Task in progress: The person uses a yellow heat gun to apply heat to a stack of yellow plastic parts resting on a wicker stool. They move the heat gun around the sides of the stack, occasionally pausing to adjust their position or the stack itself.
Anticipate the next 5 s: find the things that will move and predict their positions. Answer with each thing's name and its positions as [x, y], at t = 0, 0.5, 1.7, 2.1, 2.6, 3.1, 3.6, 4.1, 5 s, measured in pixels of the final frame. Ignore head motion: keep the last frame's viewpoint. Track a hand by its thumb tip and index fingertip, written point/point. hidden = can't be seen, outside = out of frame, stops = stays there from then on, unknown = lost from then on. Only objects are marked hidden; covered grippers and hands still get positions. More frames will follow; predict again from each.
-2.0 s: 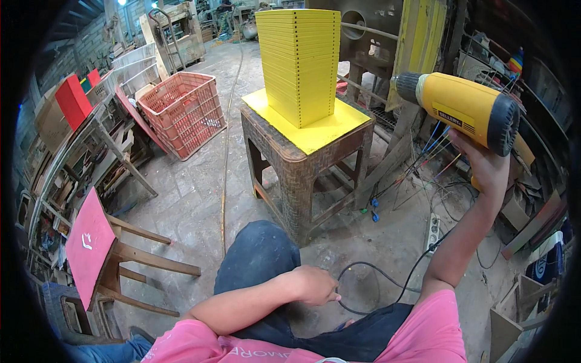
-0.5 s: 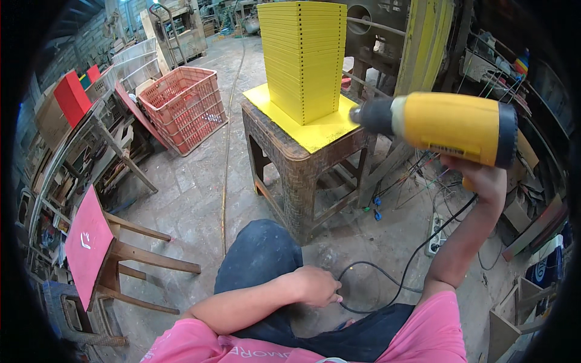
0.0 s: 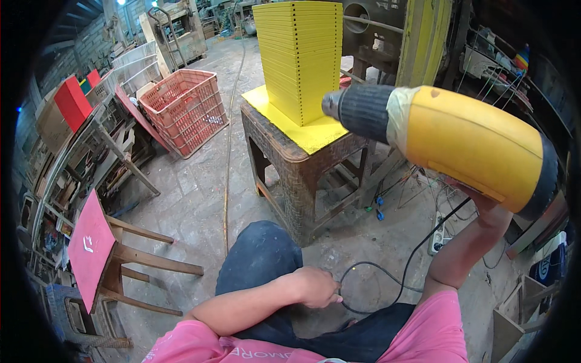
yellow heat gun: [458, 141] [500, 106] [456, 108] [462, 113] [479, 150] [484, 154] [482, 161] [482, 163] [479, 171]
left hand: [340, 299]/[331, 290] [340, 300]/[332, 289] [341, 301]/[333, 291] [342, 302]/[333, 293] [339, 291]/[353, 281] [257, 130]/[260, 118] [258, 124]/[264, 115] [267, 69]/[275, 39] unknown
right hand: [462, 184]/[480, 144] [480, 150]/[494, 132] [453, 142]/[461, 122] [460, 147]/[460, 132] [476, 181]/[482, 162] [484, 181]/[490, 166] [482, 190]/[487, 173] [482, 193]/[486, 177] [480, 202]/[484, 181]

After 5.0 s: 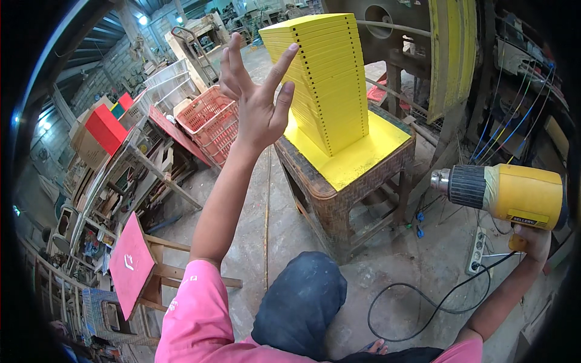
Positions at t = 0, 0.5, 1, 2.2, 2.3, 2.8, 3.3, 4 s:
yellow heat gun: [519, 194] [517, 195] [517, 194] [522, 167] [520, 161] [517, 163] [527, 167] [497, 183]
right hand: [517, 231]/[524, 205] [515, 231]/[523, 205] [515, 230]/[523, 205] [501, 216]/[508, 190] [495, 210]/[504, 186] [488, 217]/[501, 190] [507, 220]/[520, 192] [508, 223]/[531, 188]

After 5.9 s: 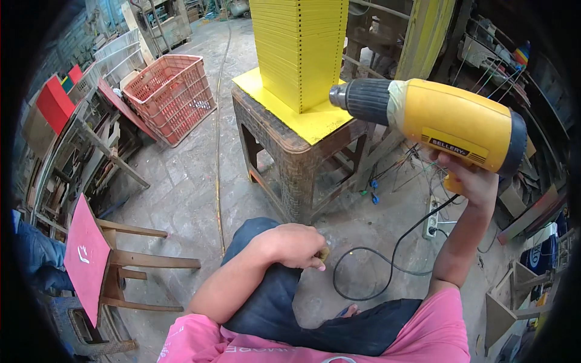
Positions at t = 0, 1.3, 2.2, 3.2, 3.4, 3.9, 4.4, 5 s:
yellow heat gun: [443, 122] [502, 98] [489, 86] [457, 109] [457, 105] [438, 111] [481, 99] [527, 114]
left hand: [320, 269]/[317, 260] [321, 267]/[321, 255] [321, 264]/[319, 252] [323, 265]/[322, 253] [322, 265]/[321, 252] [322, 266]/[321, 252] [322, 266]/[320, 252] [317, 309]/[316, 287]
right hand: [438, 160]/[448, 134] [491, 123]/[490, 109] [476, 117]/[471, 101] [453, 147]/[455, 124] [454, 138]/[458, 121] [441, 148]/[448, 125] [475, 130]/[484, 111] [500, 152]/[509, 121]

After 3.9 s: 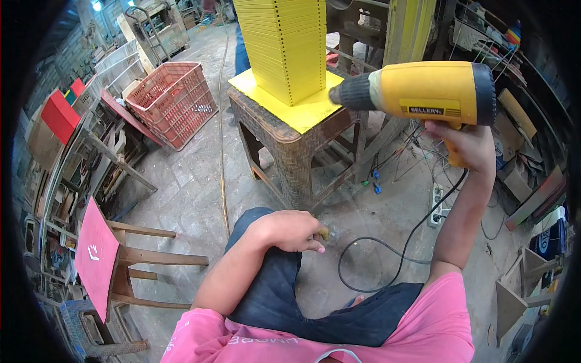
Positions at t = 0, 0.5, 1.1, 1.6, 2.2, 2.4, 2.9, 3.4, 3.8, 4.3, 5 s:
yellow heat gun: [422, 91] [462, 73] [506, 77] [467, 125] [209, 58] [205, 57] outside outside outside [204, 49] outside
left hand: [322, 251]/[321, 239] [321, 252]/[320, 239] [316, 294]/[316, 273] [392, 349]/[402, 339] outside/[405, 356] outside outside outside outside outside/[404, 361] outside/[401, 353]
right hand: [428, 126]/[434, 104] [459, 104]/[468, 86] [481, 119]/[488, 88] [486, 194]/[501, 151] [217, 90]/[218, 60] [211, 84]/[217, 56] [215, 12]/outside outside [188, 10]/outside [211, 91]/[213, 53] [260, 31]/outside

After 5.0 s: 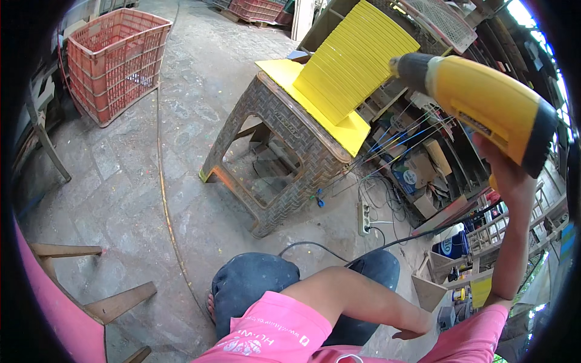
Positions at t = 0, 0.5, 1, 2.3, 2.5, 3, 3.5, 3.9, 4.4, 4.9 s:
yellow heat gun: [479, 98] [501, 124] [438, 197] outside outside outside outside outside outside outside
left hand: [386, 339]/[391, 326] [379, 324]/[380, 317] [381, 335]/[373, 326] unknown
right hand: [478, 139]/[489, 115] [487, 164]/[499, 151] [430, 231]/[437, 209] unknown

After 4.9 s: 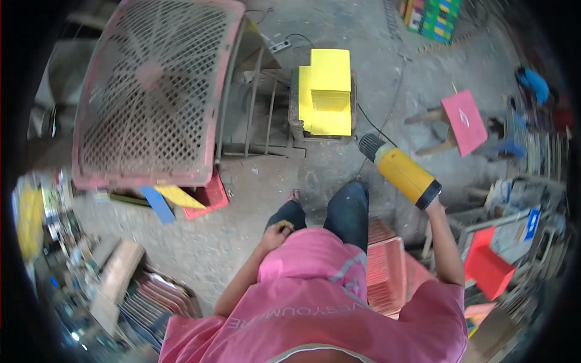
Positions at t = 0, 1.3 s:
yellow heat gun: [403, 172] [365, 164]
left hand: [291, 229]/[292, 228] [298, 159]/[298, 159]
right hand: [408, 186]/[406, 176] [364, 178]/[370, 170]

